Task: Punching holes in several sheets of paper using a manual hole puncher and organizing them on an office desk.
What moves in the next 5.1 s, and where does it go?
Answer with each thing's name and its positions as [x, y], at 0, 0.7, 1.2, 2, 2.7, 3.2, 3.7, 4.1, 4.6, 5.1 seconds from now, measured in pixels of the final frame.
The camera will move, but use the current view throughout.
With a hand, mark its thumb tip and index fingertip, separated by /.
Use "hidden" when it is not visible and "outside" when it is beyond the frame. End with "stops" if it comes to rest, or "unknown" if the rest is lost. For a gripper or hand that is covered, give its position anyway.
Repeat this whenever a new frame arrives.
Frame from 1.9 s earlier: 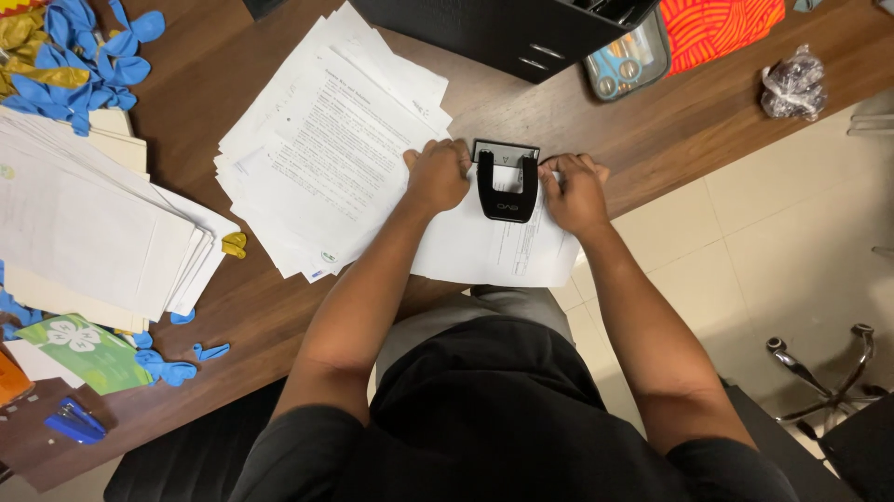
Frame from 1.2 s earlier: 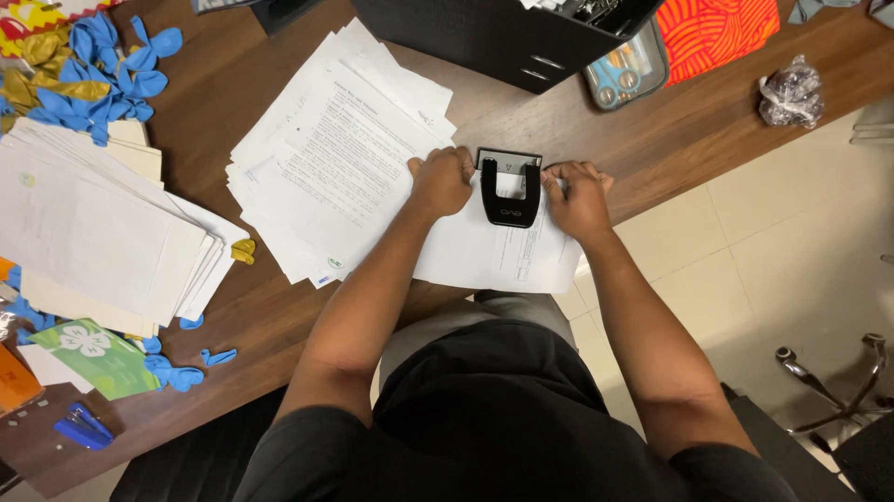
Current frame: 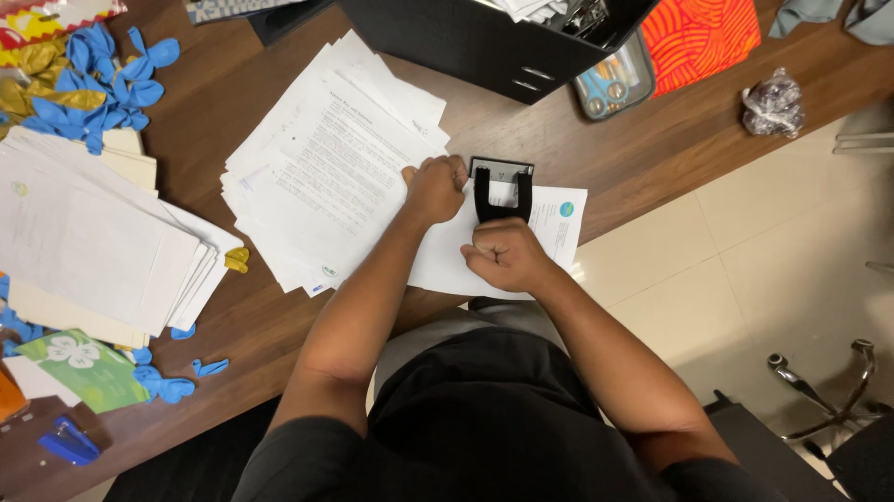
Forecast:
black hole puncher: [501, 190] [509, 190] [482, 150] stops
printed sheet with teal logo: [482, 240] [484, 243] [467, 254] [326, 215] [233, 202] [225, 201] stops
printed sheet with yellow-green logo: [88, 244] [88, 244] [88, 244] [88, 244] [88, 244] [74, 243] [60, 271] [58, 301] [72, 338] [219, 313]
left hand: [451, 189]/[462, 186] [457, 185]/[468, 183] [430, 203]/[443, 199] [311, 162]/[315, 164] [303, 221]/[294, 208] [214, 267]/[189, 263] [226, 282]/[215, 282] [124, 307]/[130, 287] [124, 298]/[127, 282] [223, 310]/[178, 294]
right hand: [466, 248]/[504, 254] [479, 243]/[509, 249] [545, 257]/[551, 253] [455, 175]/[468, 171] [343, 123]/[331, 84] [225, 189]/[234, 189] [161, 201]/[178, 178] [182, 229]/[188, 206] [259, 204]/[264, 192] [330, 226]/[318, 203]

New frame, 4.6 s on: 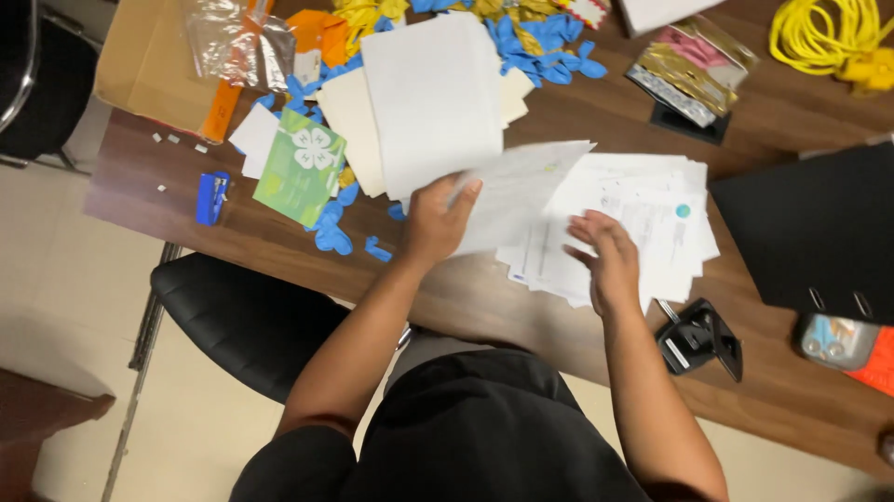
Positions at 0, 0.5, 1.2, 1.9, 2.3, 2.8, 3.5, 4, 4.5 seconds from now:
printed sheet with yellow-green logo: [514, 198] [611, 282] [604, 293] [582, 295] [582, 313] [625, 346] [703, 294] [692, 302] [661, 312]
left hand: [474, 184]/[472, 173] [526, 261]/[498, 218] [527, 257]/[531, 256] [546, 277]/[561, 270] [561, 284]/[572, 280] [596, 301]/[599, 296] [651, 257]/[655, 249] [645, 257]/[646, 250] [621, 264]/[625, 260]
right hand: [595, 224]/[587, 215] [654, 292]/[645, 268] [641, 289]/[638, 281] [569, 297]/[614, 263] [608, 295]/[615, 282] [714, 309]/[674, 312] [680, 325]/[660, 314] [665, 331]/[655, 308] [695, 267]/[670, 277]

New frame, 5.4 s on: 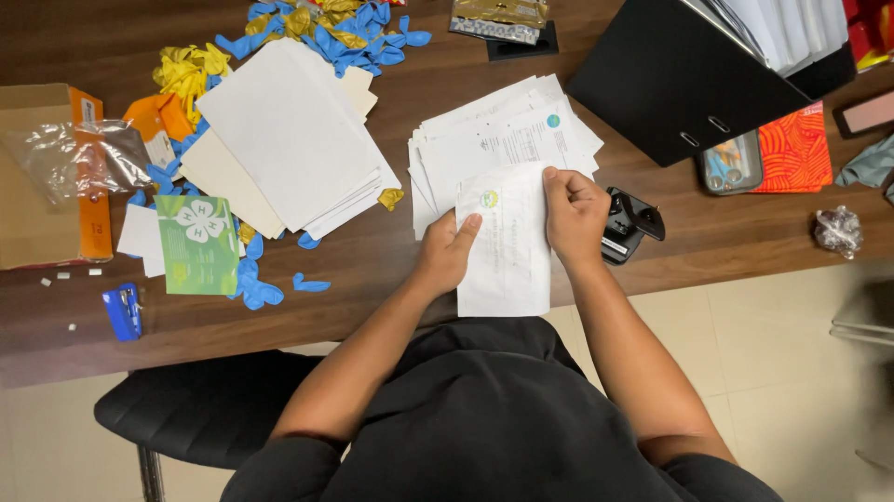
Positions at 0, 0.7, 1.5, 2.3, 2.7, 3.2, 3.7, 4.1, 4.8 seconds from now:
printed sheet with yellow-green logo: [504, 240] [497, 199] [455, 187] [466, 220] [464, 213] [487, 216] [482, 222] [496, 237] [555, 252]
left hand: [478, 216]/[488, 215] [466, 190]/[472, 182] [426, 177]/[431, 166] [440, 197]/[451, 196] [436, 191]/[446, 188] [449, 198]/[472, 204] [448, 200]/[477, 208] [472, 218]/[483, 220] [546, 238]/[543, 238]
right hand: [550, 171]/[541, 187] [537, 176]/[537, 189] [520, 222]/[516, 235] [511, 193]/[505, 225] [534, 199]/[523, 201] [521, 221]/[504, 207] [517, 227]/[499, 216] [510, 240]/[495, 233] [532, 258]/[597, 224]

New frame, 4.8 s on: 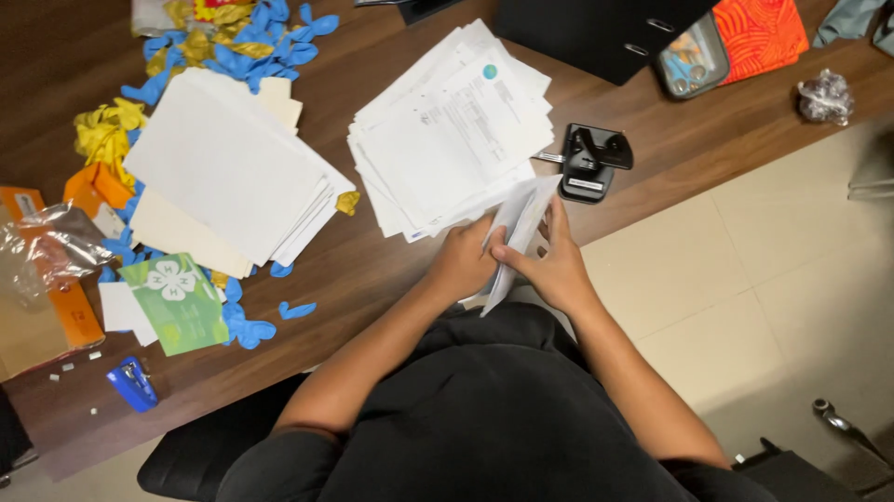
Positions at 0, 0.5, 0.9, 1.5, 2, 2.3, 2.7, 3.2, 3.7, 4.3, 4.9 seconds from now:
black hole puncher: [592, 162] [592, 162] [592, 162] [592, 162] [592, 162] [592, 162] [592, 162] [592, 162] [592, 162] [592, 162] [594, 114]
printed sheet with yellow-green logo: [518, 237] [557, 231] [562, 228] [562, 218] [564, 205] [563, 204] [567, 205] [565, 211] [561, 210] [566, 193] [553, 191]
left hand: [503, 230]/[502, 227] [504, 215]/[507, 216] [514, 203]/[516, 207] [516, 186]/[519, 196] [527, 162]/[520, 167] [528, 156]/[515, 158] [541, 160]/[528, 153] [538, 169]/[529, 168] [535, 158]/[529, 158] stops
right hand: [498, 251]/[554, 191] [605, 224]/[598, 224] [611, 223]/[604, 233] [605, 217]/[601, 230] [593, 175]/[596, 179] [593, 170]/[594, 170] [591, 177]/[590, 178] [589, 180]/[589, 183] [590, 172]/[590, 177] [607, 145]/[610, 143] [567, 166]/[586, 171]

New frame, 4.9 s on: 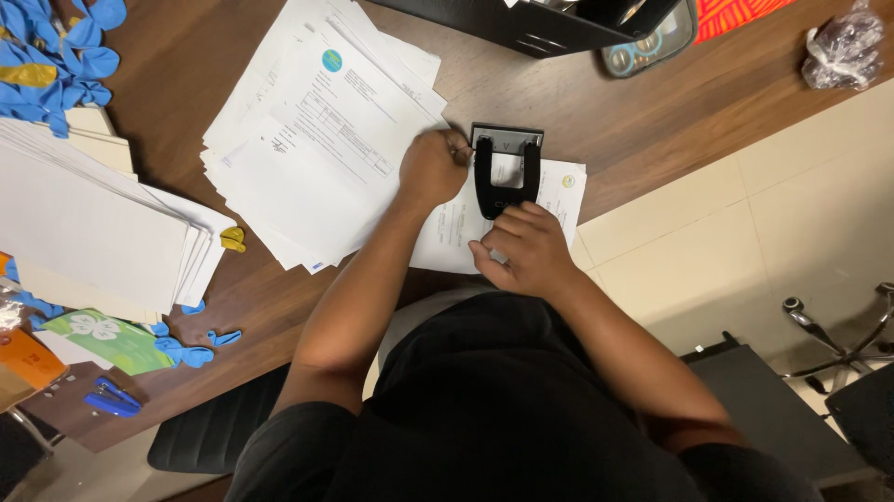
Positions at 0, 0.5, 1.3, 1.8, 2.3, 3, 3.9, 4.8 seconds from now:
black hole puncher: [507, 167] [504, 167] [512, 190] stops
printed sheet with yellow-green logo: [482, 226] [478, 223] [496, 229] [477, 229] [410, 158] [342, 138] [369, 114] [369, 114]
white sheets with faint green print: [80, 223] [80, 223] [80, 223] [80, 223] [80, 223] [80, 223] [121, 276] [138, 394]
left hand: [464, 155]/[465, 157] [457, 156]/[464, 158] [453, 166]/[462, 164] [431, 174]/[437, 176] [357, 180]/[363, 171] [288, 203]/[268, 196] [280, 275]/[245, 261] [195, 325]/[204, 300]
right hand: [475, 242]/[497, 253] [463, 236]/[496, 249] [568, 173]/[579, 178] [524, 235]/[524, 228] [463, 149]/[469, 136] [357, 88]/[331, 42] [242, 204]/[259, 192] [267, 303]/[254, 267]

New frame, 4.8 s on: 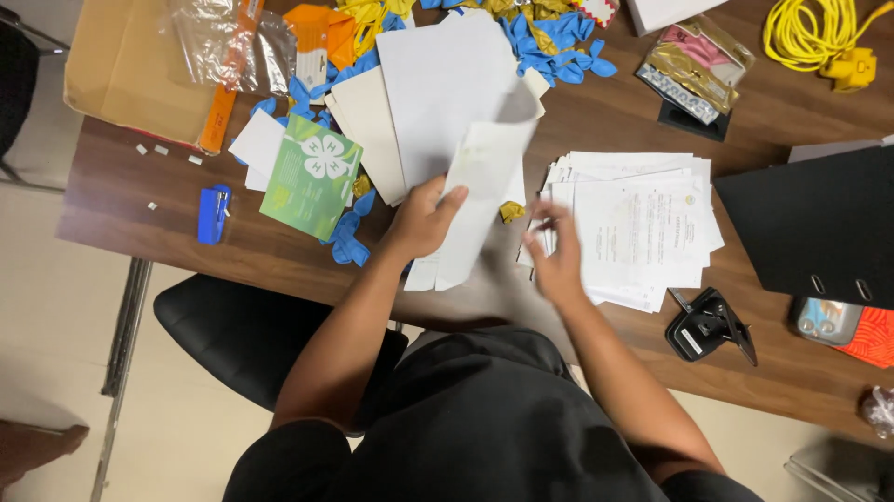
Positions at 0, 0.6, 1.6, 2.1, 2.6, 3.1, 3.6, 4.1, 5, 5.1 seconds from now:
white sheets with faint green print: [475, 188] [593, 258] [655, 333] [659, 323] [668, 294] [665, 293] [641, 322] [728, 297] [676, 320] [678, 320]
left hand: [463, 190]/[471, 183] [528, 239]/[536, 220] [588, 298]/[583, 288] [589, 295]/[584, 284] [553, 290]/[555, 283] [554, 248]/[558, 248] [575, 259]/[586, 251] [595, 251]/[597, 254] stops
right hand: [524, 234]/[537, 207] [598, 275]/[612, 233] [631, 323]/[630, 313] [635, 320]/[644, 303] [652, 305]/[653, 291] [660, 303]/[670, 289] [643, 333]/[648, 319] [721, 309]/[723, 294] [671, 354]/[659, 320] [672, 356]/[659, 321]

